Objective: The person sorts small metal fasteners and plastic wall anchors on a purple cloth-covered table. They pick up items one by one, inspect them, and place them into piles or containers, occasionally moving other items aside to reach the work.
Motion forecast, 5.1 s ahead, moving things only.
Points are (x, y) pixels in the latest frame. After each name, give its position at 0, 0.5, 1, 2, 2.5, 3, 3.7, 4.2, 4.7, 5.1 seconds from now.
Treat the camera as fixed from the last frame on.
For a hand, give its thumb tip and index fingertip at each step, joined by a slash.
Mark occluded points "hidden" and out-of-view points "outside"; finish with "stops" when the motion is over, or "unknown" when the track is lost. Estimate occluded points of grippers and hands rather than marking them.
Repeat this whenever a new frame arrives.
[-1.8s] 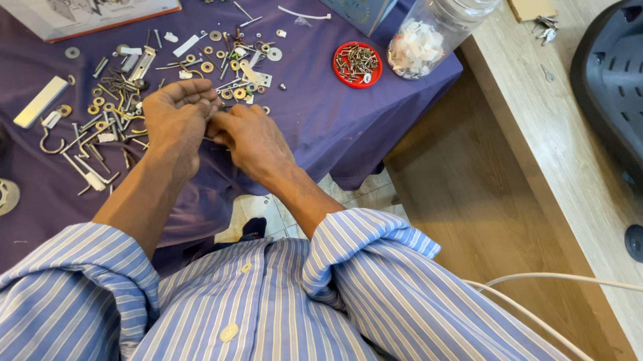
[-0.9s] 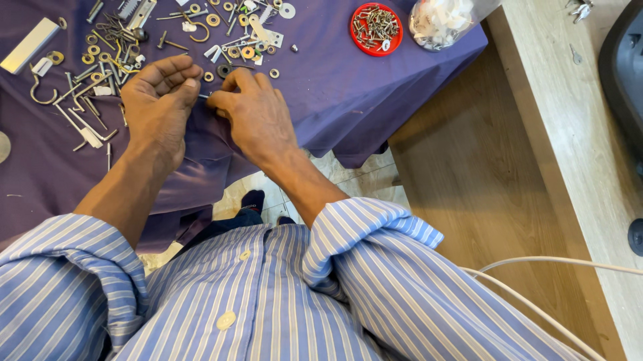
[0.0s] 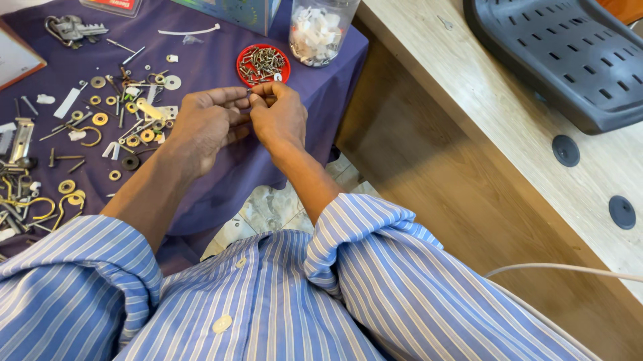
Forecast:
small silver screw: hidden hidden hidden (122, 141) (204, 82) (251, 71) hidden hidden hidden hidden
left hand: (242, 112)/(253, 93) (194, 87)/(199, 59) (80, 146)/(68, 110) (99, 131)/(95, 101) (200, 95)/(200, 72) (251, 85)/(251, 50) (242, 94)/(245, 59) (98, 131)/(87, 92) outside outside
right hand: (253, 96)/(255, 92) (254, 86)/(251, 75) (131, 149)/(134, 129) (127, 135)/(128, 130) (205, 82)/(211, 74) (259, 60)/(256, 46) (239, 64)/(233, 54) (82, 95)/(66, 84) outside outside

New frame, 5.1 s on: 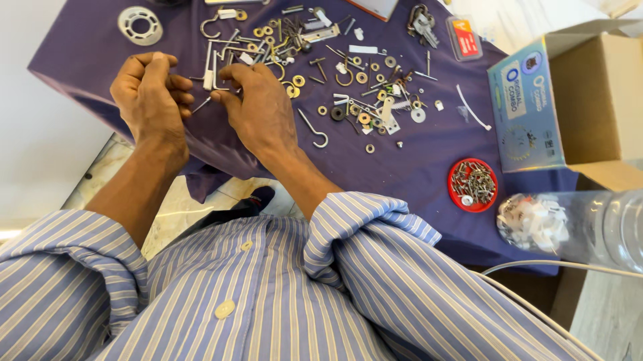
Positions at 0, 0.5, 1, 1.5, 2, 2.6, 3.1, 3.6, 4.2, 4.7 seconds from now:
white rectangular plastic clip: (208, 79) (211, 87) (288, 42) (484, 78) hidden hidden hidden hidden hidden hidden
small white plastic clip: (227, 14) (227, 14) (227, 14) (227, 14) (227, 14) (227, 14) (227, 14) (227, 14) (249, 46) (295, 45)
left hand: (157, 53)/(173, 63) (151, 56)/(173, 70) (294, 43)/(296, 45) (493, 92)/(502, 96) outside/(625, 192) outside (589, 113)/(600, 105) outside (239, 49)/(237, 35) (292, 45)/(291, 37)
right hand: (214, 94)/(224, 76) (199, 94)/(209, 75) (296, 51)/(296, 27) (497, 95)/(513, 82) outside outside (561, 102)/(598, 85) (380, 18)/(383, 2) (276, 49)/(273, 36) (299, 53)/(301, 40)

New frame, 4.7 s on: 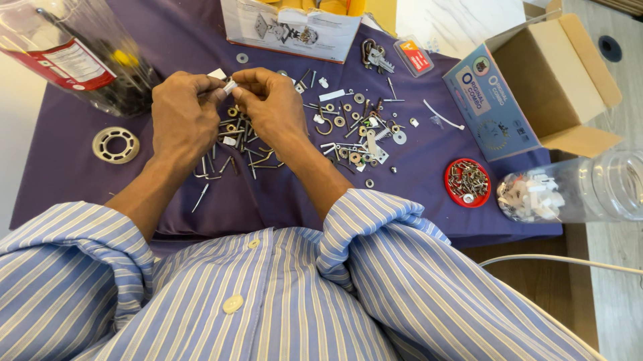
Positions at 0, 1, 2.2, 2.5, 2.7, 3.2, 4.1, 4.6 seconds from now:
white V-shaped plastic anchor: (329, 147) (329, 147) (329, 147) (329, 147) (329, 147) (329, 147) (277, 115) hidden
left hand: (225, 88)/(223, 81) (550, 166)/(577, 141) (436, 128)/(449, 116) (346, 110)/(357, 93) (323, 114)/(321, 96) (287, 120)/(276, 81) (281, 118)/(278, 109) (420, 68)/(423, 64)
right hand: (236, 93)/(236, 81) (605, 136)/(614, 150) (508, 100)/(513, 93) (407, 100)/(416, 88) (370, 113)/(380, 104) (335, 115)/(328, 72) (292, 123)/(291, 106) (417, 86)/(426, 60)

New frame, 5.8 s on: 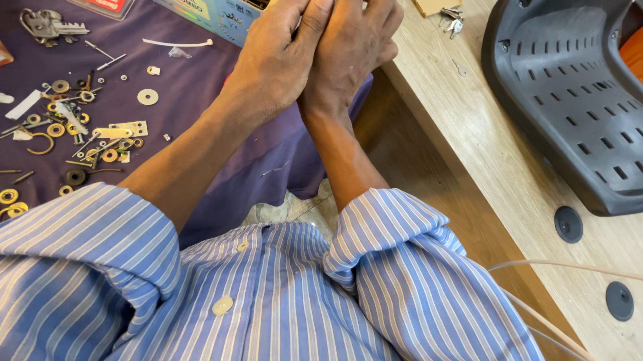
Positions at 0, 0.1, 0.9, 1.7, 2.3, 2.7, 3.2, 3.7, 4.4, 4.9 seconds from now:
metal plate with holes: (135, 128) (135, 128) (135, 128) (13, 120) hidden hidden hidden hidden outside outside
left hand: outside/(330, 8) outside/(299, 7) outside outside outside outside outside outside outside outside
right hand: outside outside (39, 56)/(18, 9) (29, 128)/outside outside (3, 154)/(19, 96) outside outside (33, 118)/(35, 103) (30, 113)/(19, 88)

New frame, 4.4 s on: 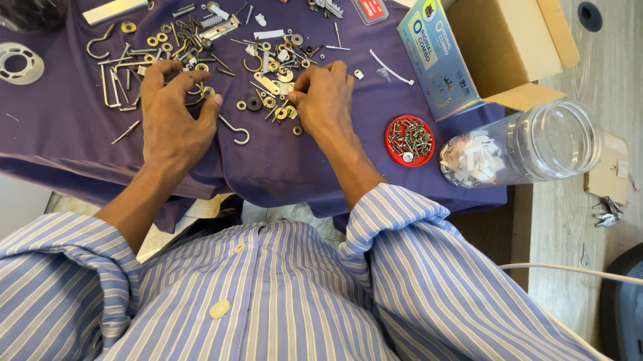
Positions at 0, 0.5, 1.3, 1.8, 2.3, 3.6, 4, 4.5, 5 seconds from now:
metal plate with holes: (285, 89) (285, 89) (285, 89) (292, 90) (292, 93) outside hidden hidden hidden
left hand: (218, 100)/(207, 76) (224, 103)/(212, 82) (227, 108)/(213, 88) (227, 109)/(213, 89) (224, 107)/(214, 91) outside outside (259, 86)/(264, 57) (265, 90)/(268, 70)
right hand: (290, 97)/(299, 88) (293, 93)/(299, 75) (285, 101)/(300, 74) (283, 110)/(299, 72) (298, 92)/(310, 81) outside (302, 4)/outside (275, 95)/(288, 79) (277, 101)/(285, 81)

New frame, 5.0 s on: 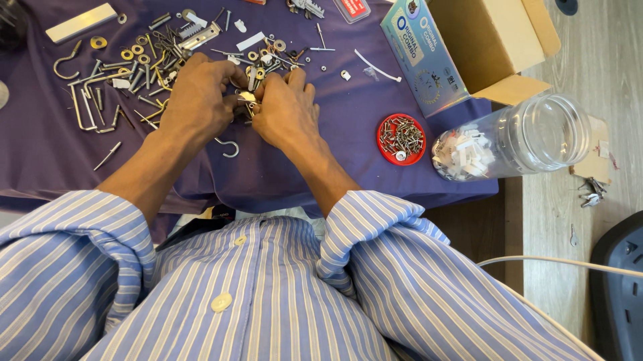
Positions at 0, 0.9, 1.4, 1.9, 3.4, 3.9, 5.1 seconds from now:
flat rounded metal strip: (247, 96) (251, 95) (232, 58) (216, 13) hidden hidden hidden
long metal latch bracket: (199, 39) (199, 39) (199, 39) (199, 39) (199, 39) (203, 51) outside
left hand: (243, 103)/(244, 82) (242, 96)/(244, 84) (216, 53)/(218, 45) outside/(198, 14) (184, 50)/(181, 26) (193, 67)/(187, 42) outside
right hand: (256, 114)/(263, 93) (259, 112)/(266, 91) (252, 60)/(253, 61) (239, 8)/(231, 24) (232, 51)/(226, 16) (227, 59)/(230, 47) outside

